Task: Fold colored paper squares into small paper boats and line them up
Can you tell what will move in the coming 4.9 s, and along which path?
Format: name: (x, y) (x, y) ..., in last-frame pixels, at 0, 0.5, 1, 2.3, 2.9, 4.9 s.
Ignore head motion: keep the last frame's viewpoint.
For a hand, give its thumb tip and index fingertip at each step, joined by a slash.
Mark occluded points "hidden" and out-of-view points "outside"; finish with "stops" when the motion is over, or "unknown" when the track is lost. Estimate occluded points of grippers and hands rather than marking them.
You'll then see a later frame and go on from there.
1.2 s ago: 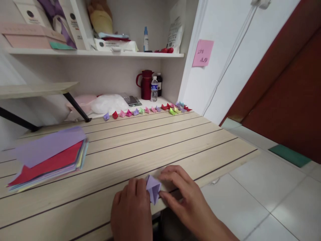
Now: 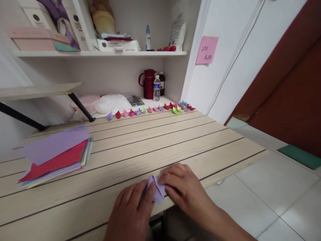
small folded lavender paper: (157, 189) (155, 195) (155, 195) (158, 195) (155, 194) (151, 193)
left hand: (149, 202)/(155, 185) (137, 216)/(152, 203) (141, 217)/(156, 203) (162, 215)/(157, 188) (144, 213)/(152, 195) (146, 231)/(157, 198)
right hand: (165, 184)/(160, 188) (165, 189)/(152, 187) (171, 197)/(153, 188) (167, 231)/(158, 201) (173, 217)/(158, 203) outside/(155, 199)

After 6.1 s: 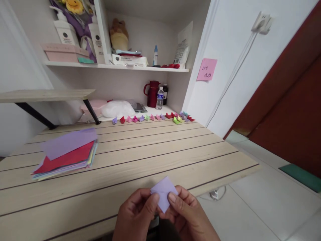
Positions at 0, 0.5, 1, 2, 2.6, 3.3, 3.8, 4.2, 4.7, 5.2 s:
small folded lavender paper: (164, 193) (154, 196) (154, 196) (155, 196) (156, 200) stops
left hand: (162, 194)/(160, 205) (151, 190)/(147, 199) (138, 205)/(140, 192) (138, 222)/(155, 200) (150, 219)/(154, 203) (148, 218)/(153, 204) (150, 210)/(153, 201) (147, 208)/(153, 201) (151, 208)/(154, 206) (155, 210)/(153, 198)
right hand: (170, 195)/(169, 202) (178, 203)/(166, 195) (165, 199)/(157, 193) (169, 217)/(156, 195) (170, 217)/(159, 197) (165, 211)/(158, 199) (162, 212)/(158, 199) (162, 210)/(158, 199) (163, 206)/(158, 200) (162, 208)/(156, 195)

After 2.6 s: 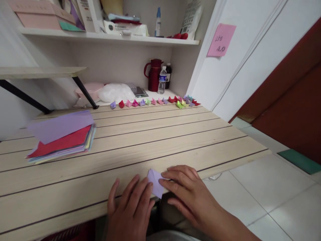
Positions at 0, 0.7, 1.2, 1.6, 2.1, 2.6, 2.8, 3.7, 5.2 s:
small folded lavender paper: (156, 183) (156, 184) (157, 184) (156, 184) (157, 184) (156, 183) (156, 182) (152, 177) (155, 176)
left hand: (150, 200)/(154, 185) (148, 199)/(153, 187) (150, 192)/(153, 184) (147, 189)/(153, 184) (151, 190)/(154, 189) (156, 193)/(154, 181) (152, 188)/(153, 183) (147, 182)/(147, 176) (140, 181)/(152, 167)
right hand: (171, 199)/(160, 180) (166, 193)/(159, 182) (163, 194)/(158, 181) (162, 192)/(158, 182) (164, 189)/(159, 183) (162, 190)/(156, 178) (163, 187)/(155, 174) (161, 176)/(156, 174) (162, 178)/(151, 168)

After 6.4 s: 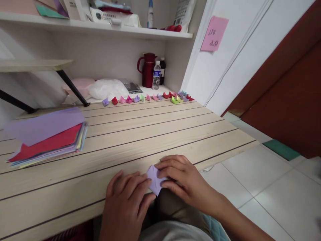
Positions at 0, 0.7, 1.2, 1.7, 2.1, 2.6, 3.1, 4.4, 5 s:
left hand: (150, 191)/(154, 182) (148, 186)/(152, 183) (149, 189)/(151, 183) (150, 188)/(152, 182) (151, 185)/(152, 182) (150, 184)/(152, 181) (151, 187)/(151, 180) (147, 186)/(151, 181) (147, 186)/(151, 180)
right hand: (161, 184)/(158, 180) (160, 178)/(158, 179) (159, 192)/(156, 178) (157, 194)/(156, 178) (158, 191)/(156, 178) (160, 188)/(156, 178) (159, 186)/(156, 179) (160, 178)/(157, 178) (157, 179)/(156, 177)

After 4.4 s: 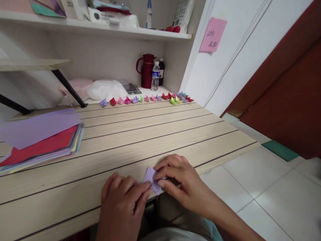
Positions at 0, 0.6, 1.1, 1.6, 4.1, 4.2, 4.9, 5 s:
right hand: (159, 183)/(156, 183) (156, 185)/(155, 182) (158, 188)/(154, 181) (159, 185)/(154, 179) (157, 169)/(150, 169) (156, 168)/(150, 169) (154, 171)/(147, 172) (154, 171)/(146, 172)

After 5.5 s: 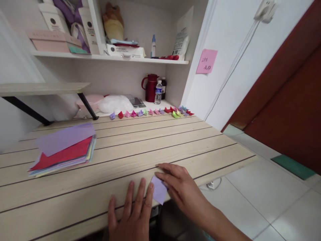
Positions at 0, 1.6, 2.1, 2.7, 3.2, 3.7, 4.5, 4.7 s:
small folded lavender paper: (159, 190) (184, 187) (173, 186) (161, 197) (155, 189) (157, 190) stops
right hand: (168, 181)/(156, 175) (178, 191)/(176, 189) (173, 191)/(162, 187) (180, 204)/(170, 190) (170, 202)/(159, 190) (171, 203)/(160, 194) (169, 195)/(164, 197) (166, 193)/(165, 194)

